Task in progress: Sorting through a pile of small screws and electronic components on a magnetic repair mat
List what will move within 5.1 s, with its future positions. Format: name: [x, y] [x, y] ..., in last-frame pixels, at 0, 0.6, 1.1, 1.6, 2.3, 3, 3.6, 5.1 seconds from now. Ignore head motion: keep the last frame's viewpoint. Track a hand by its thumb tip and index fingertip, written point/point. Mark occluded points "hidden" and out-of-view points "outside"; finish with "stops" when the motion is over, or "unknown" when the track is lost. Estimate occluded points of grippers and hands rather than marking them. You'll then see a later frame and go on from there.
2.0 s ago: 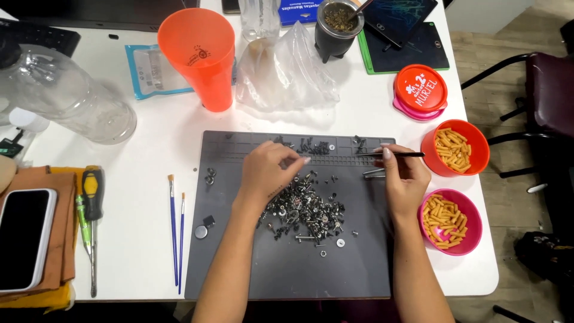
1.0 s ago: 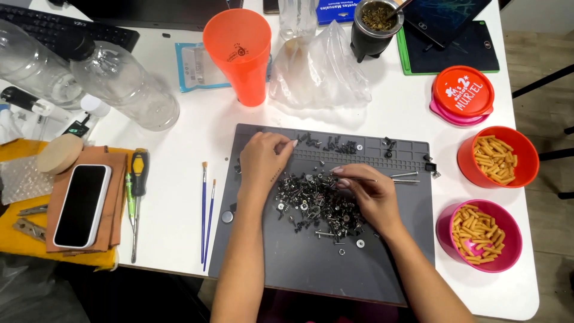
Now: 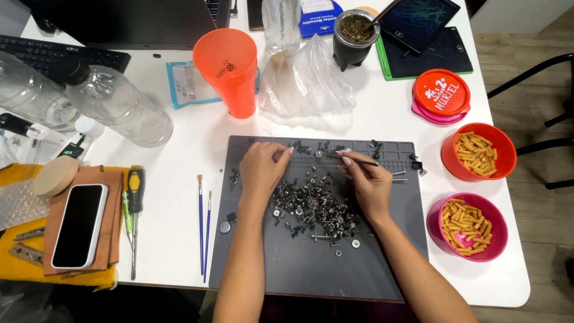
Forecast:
black tweezers: [351, 159] [369, 152] [365, 162] [364, 163] [343, 165] [405, 150] [395, 153] [355, 172]
left hand: [290, 150]/[286, 152] [317, 175]/[315, 169] [313, 177]/[312, 173] [295, 147]/[292, 147] [296, 141]/[291, 147] [299, 145]/[294, 151] [333, 157]/[328, 160] [469, 240]/[469, 240]
right hand: [344, 159]/[343, 153] [365, 152]/[363, 145] [361, 160]/[358, 155] [359, 160]/[357, 156] [339, 165]/[338, 160] [403, 147]/[402, 145] [390, 148]/[391, 145] [351, 174]/[347, 172]

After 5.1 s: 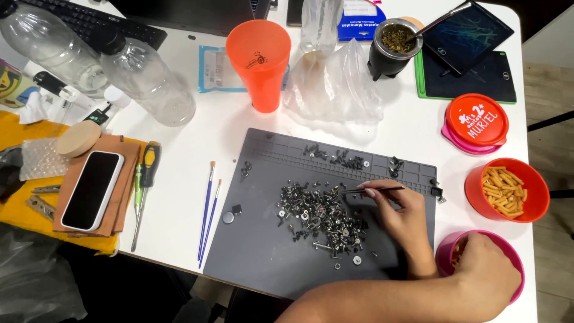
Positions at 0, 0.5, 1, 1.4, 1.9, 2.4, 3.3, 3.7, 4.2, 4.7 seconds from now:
black tweezers: [372, 189] [383, 187] [367, 189] [380, 180] [367, 184] [378, 167] [357, 198] stops
left hand: [481, 282]/[480, 282] [485, 281]/[483, 283] [485, 286]/[486, 282] [485, 285]/[485, 279] [483, 287]/[487, 281] [486, 287]/[486, 284] [490, 281]/[496, 276] [481, 284]/[491, 280] [484, 284]/[490, 280] [478, 285]/[486, 281]
right hand: [368, 190]/[364, 188] [379, 190]/[372, 186] [366, 191]/[359, 190] [376, 180]/[371, 178] [365, 183]/[359, 182] [375, 165]/[370, 161] [352, 201]/[347, 199] stops

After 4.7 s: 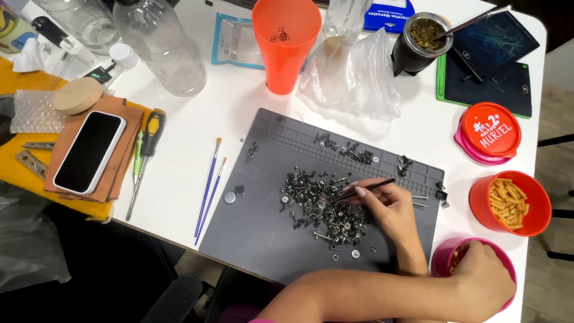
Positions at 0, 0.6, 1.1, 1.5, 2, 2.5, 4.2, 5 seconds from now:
black tweezers: [365, 189] [365, 187] [363, 190] [363, 188] [420, 173] [417, 168] [423, 170] [417, 165]
left hand: [470, 288]/[478, 285] [470, 283]/[474, 286] [471, 285]/[476, 287] [469, 283]/[472, 287] [469, 283]/[472, 291] [472, 286]/[476, 292] outside unknown
right hand: [359, 191]/[353, 189] [358, 190]/[353, 187] [356, 192]/[351, 190] [355, 190]/[348, 190] [418, 170]/[414, 167] [417, 165]/[412, 160] [422, 167]/[420, 161] [417, 163]/[412, 157]

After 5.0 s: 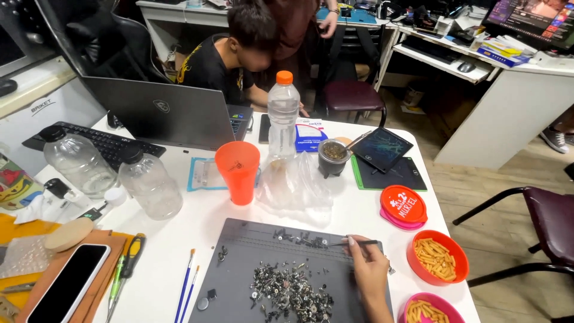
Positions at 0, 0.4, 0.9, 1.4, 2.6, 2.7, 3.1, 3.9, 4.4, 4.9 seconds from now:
black tweezers: [353, 243] [355, 243] [350, 242] [322, 257] [322, 271] [315, 276] [310, 280] [343, 240] [344, 243] [341, 246]
right hand: [352, 241]/[348, 238] [353, 242]/[349, 237] [348, 241]/[346, 236] [323, 256]/[319, 252] [316, 275]/[314, 266] [308, 280]/[306, 273] [302, 286]/[315, 296] [340, 239]/[340, 238] [343, 242]/[342, 239] [338, 246]/[337, 242]

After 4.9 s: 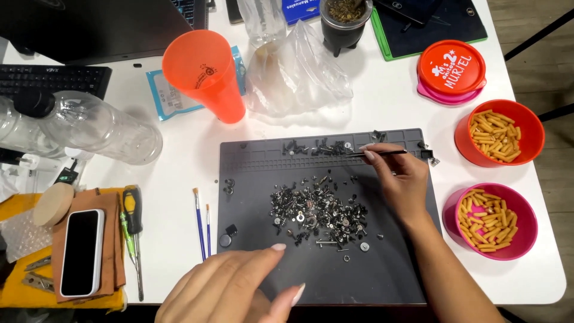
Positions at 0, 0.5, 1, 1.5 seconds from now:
black tweezers: [375, 153] [357, 153] [356, 157] [384, 149]
left hand: [295, 269]/[278, 248] [288, 274]/[273, 254] [282, 277]/[267, 257] [288, 276]/[273, 249]
right hand: [370, 154]/[369, 150] [354, 157]/[350, 151] [353, 159]/[350, 155] [376, 148]/[370, 146]

